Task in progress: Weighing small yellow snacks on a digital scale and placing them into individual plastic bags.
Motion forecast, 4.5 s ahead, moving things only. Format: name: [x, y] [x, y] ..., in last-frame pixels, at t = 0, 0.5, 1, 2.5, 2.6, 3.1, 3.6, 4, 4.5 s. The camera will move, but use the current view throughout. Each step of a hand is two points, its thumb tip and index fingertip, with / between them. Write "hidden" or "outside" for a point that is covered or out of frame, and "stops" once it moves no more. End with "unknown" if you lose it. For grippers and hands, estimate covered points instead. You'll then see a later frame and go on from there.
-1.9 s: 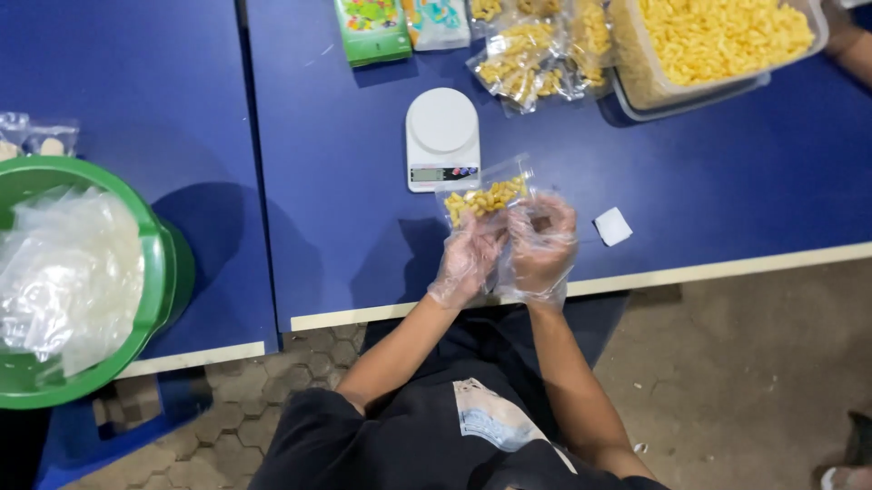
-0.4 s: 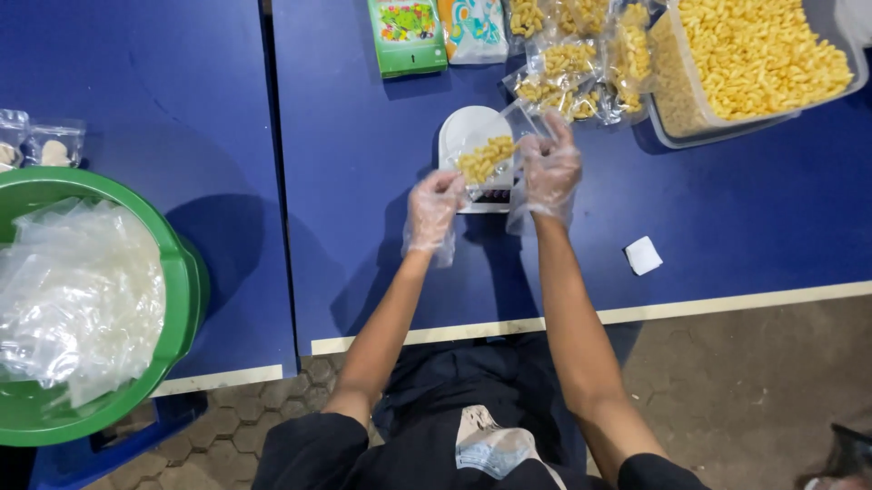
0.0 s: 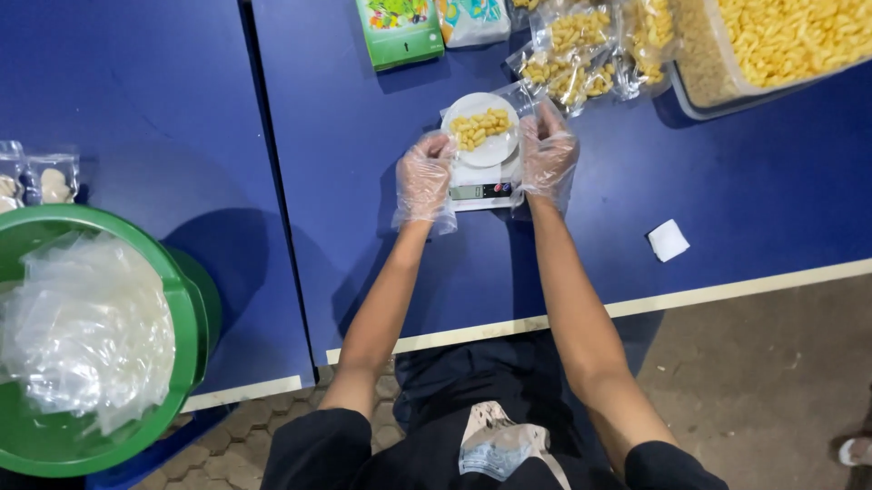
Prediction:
clear bag filled with yellow snacks: [484, 127] [484, 123] [484, 123] [547, 295] [550, 323] [556, 351] [543, 359] [548, 332] [548, 213]
left hand: [455, 144]/[447, 137] [408, 132]/[402, 93] [429, 150]/[422, 90] [573, 267]/[583, 270] [593, 304]/[572, 294] [584, 307]/[585, 311] [597, 348]/[581, 339] [585, 298]/[565, 296] [503, 222]/[488, 166]
right hand: [526, 118]/[542, 101] [564, 130]/[553, 106] [557, 123]/[556, 92] [569, 264]/[587, 272] [574, 289]/[588, 295] [575, 324]/[586, 328] [575, 325]/[578, 326] [542, 351]/[546, 317] [511, 252]/[524, 250]

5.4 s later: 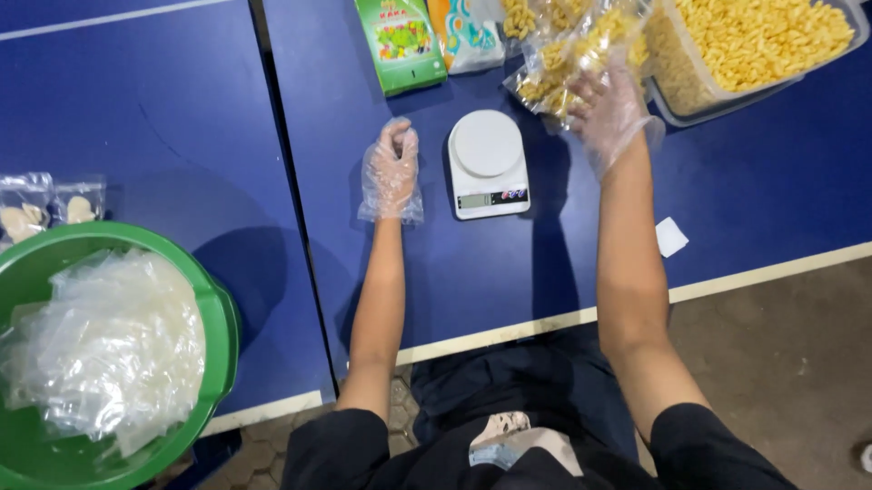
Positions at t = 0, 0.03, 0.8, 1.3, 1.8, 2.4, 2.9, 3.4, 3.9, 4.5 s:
clear bag filled with yellow snacks: [604, 37] [597, 37] hidden hidden hidden hidden hidden hidden hidden [632, 59]
left hand: [410, 136]/[408, 127] [411, 135]/[408, 127] [596, 279]/[589, 243] [562, 279]/[582, 274] [591, 293]/[587, 289] [578, 272]/[580, 266] [582, 307]/[585, 309] [590, 296]/[587, 282] [441, 261]/[464, 200] [396, 284]/[414, 211]
right hand: [615, 51]/[586, 76] [615, 54]/[582, 79] [630, 195]/[597, 155] [657, 212]/[615, 164] [665, 212]/[647, 177] [664, 215]/[642, 171] [626, 202]/[618, 220] [603, 208]/[604, 223] [527, 357]/[549, 285] [494, 363]/[496, 365]

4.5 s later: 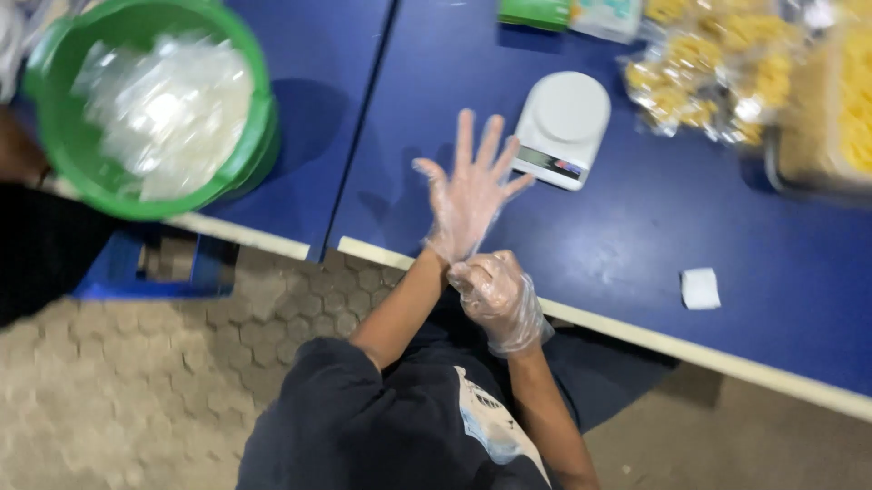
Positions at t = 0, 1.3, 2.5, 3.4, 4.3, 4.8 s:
small clear plastic bag: hidden hidden [637, 254] [630, 241] [605, 263] [612, 255]
left hand: [411, 161]/[462, 110] [204, 92]/[218, 79] [655, 276]/[752, 224] [647, 230]/[657, 246] [600, 277]/[612, 273] [606, 268]/[615, 270]
right hand: [456, 270]/[458, 278] [547, 245]/[542, 251] [603, 264]/[605, 256] [608, 255]/[626, 256] [586, 238]/[600, 264] [600, 234]/[611, 243]

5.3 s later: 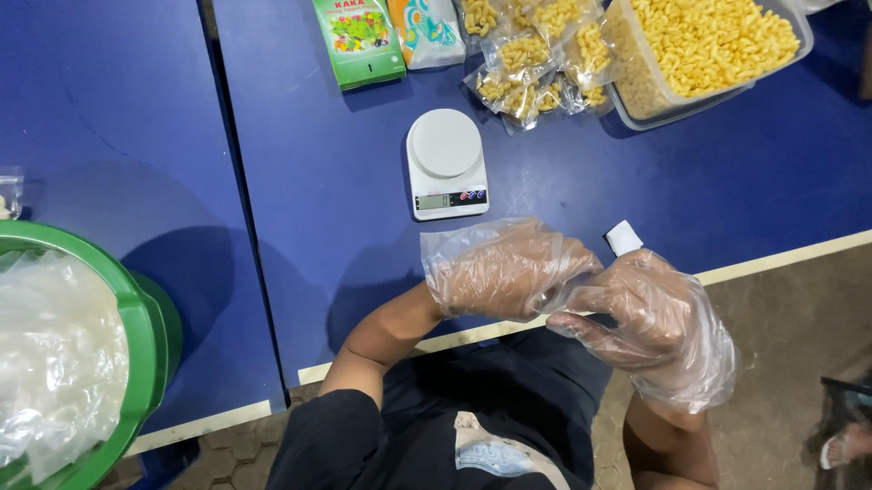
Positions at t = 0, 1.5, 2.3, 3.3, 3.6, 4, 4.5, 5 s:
small clear plastic bag: [565, 290] [551, 272] [552, 272] [566, 246] [552, 219] [557, 216] [601, 164] [630, 108]
left hand: [580, 301]/[573, 284] [553, 281]/[574, 262] [562, 278]/[580, 250] [560, 246]/[567, 234] [543, 235]/[561, 214] [575, 223]/[572, 203] [621, 170]/[610, 155] [654, 104]/[638, 94]
right hand: [549, 315]/[579, 297] [528, 301]/[542, 274] [522, 302]/[542, 271] [537, 302]/[566, 250] [546, 314]/[567, 269] [560, 289]/[591, 259] [569, 256]/[574, 247] [584, 237]/[582, 235]

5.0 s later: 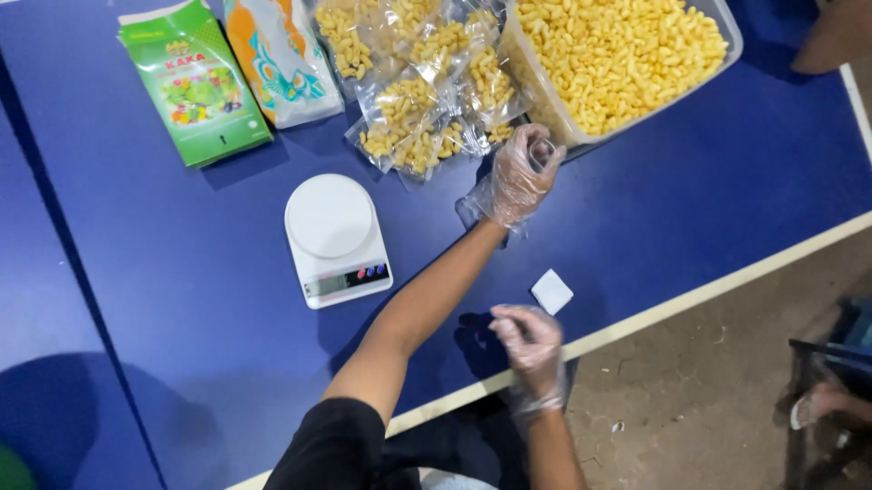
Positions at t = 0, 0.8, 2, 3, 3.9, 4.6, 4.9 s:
small clear plastic bag: [541, 154] [547, 132] [543, 135] [542, 134] stops
left hand: [566, 148]/[547, 137] [563, 123]/[554, 110] stops
right hand: [500, 315]/[497, 311] [566, 73]/[565, 47] [605, 86]/[601, 85] [559, 99]/[564, 111] [576, 82]/[571, 63] [575, 97]/[564, 75] [585, 81]/[580, 72]

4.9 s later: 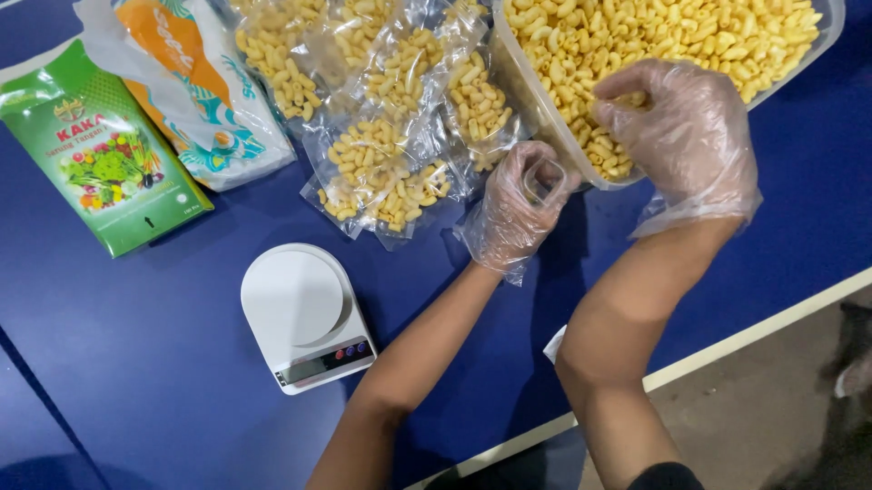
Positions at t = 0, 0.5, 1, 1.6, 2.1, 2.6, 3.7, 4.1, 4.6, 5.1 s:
handful of yellow snacks: [623, 103] [605, 117] [578, 141] [564, 143] [568, 144] [555, 168] [536, 181] stops
right hand: [606, 108]/[600, 96] [587, 125]/[582, 111] [549, 151]/[531, 148] [540, 156]/[524, 151] [538, 156]/[533, 156] [551, 155]/[541, 147] [575, 155]/[541, 148] [597, 116]/[584, 87] [574, 96]/[557, 46] [574, 102]/[566, 66]

